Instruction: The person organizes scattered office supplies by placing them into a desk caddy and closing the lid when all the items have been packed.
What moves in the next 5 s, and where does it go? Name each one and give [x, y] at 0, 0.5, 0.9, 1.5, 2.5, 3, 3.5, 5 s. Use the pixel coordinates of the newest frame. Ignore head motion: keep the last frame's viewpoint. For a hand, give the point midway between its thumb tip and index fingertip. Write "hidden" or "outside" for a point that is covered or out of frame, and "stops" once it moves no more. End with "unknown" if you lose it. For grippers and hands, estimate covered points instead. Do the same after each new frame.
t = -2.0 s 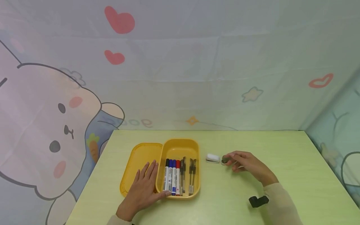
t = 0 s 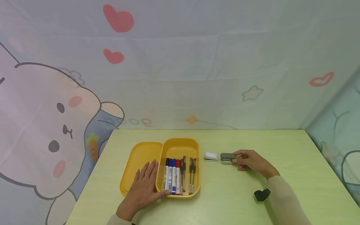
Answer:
gray mini stapler: [228, 158] [228, 158] [228, 155] [218, 150] [201, 146] [193, 146] [185, 147] [176, 152]
right hand: [229, 155] [229, 155] [229, 153] [220, 147] [204, 143] [196, 144] [187, 145] [178, 149]

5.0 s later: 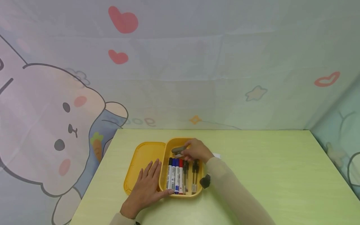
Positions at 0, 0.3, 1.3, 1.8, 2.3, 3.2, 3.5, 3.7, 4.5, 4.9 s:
right hand: [181, 149] [181, 147] [195, 146] [205, 146] [213, 148] [220, 152] [219, 152] [218, 153] [213, 154] [213, 154]

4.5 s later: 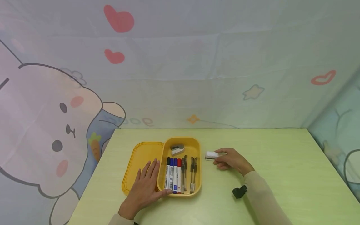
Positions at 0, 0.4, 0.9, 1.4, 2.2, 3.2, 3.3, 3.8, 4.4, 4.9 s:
white mini stapler: [212, 156] [212, 155] [211, 155] [212, 155] [212, 155] [211, 148] [210, 147] [204, 145] [196, 144] [192, 145]
right hand: [211, 153] [211, 153] [210, 154] [211, 154] [212, 153] [210, 145] [210, 145] [204, 142] [196, 141] [193, 141]

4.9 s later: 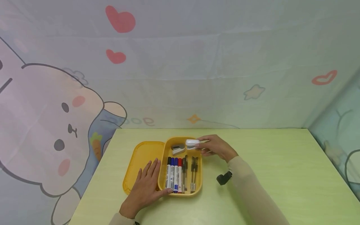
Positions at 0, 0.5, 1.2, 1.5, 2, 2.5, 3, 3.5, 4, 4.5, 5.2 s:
right hand: [194, 141] [193, 142] [192, 143] [193, 143] [193, 143] [196, 142] [201, 144] [205, 147] [208, 150] [210, 153] [211, 155]

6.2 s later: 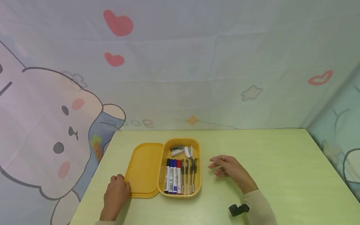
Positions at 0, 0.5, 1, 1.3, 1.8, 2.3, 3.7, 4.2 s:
yellow plastic lid: [143, 169] [143, 170] [141, 168] [140, 166] [143, 162] [155, 158] [183, 146] hidden
left hand: [127, 177] [123, 179] [121, 179] [121, 180] [127, 176] [137, 172] [172, 160] unknown

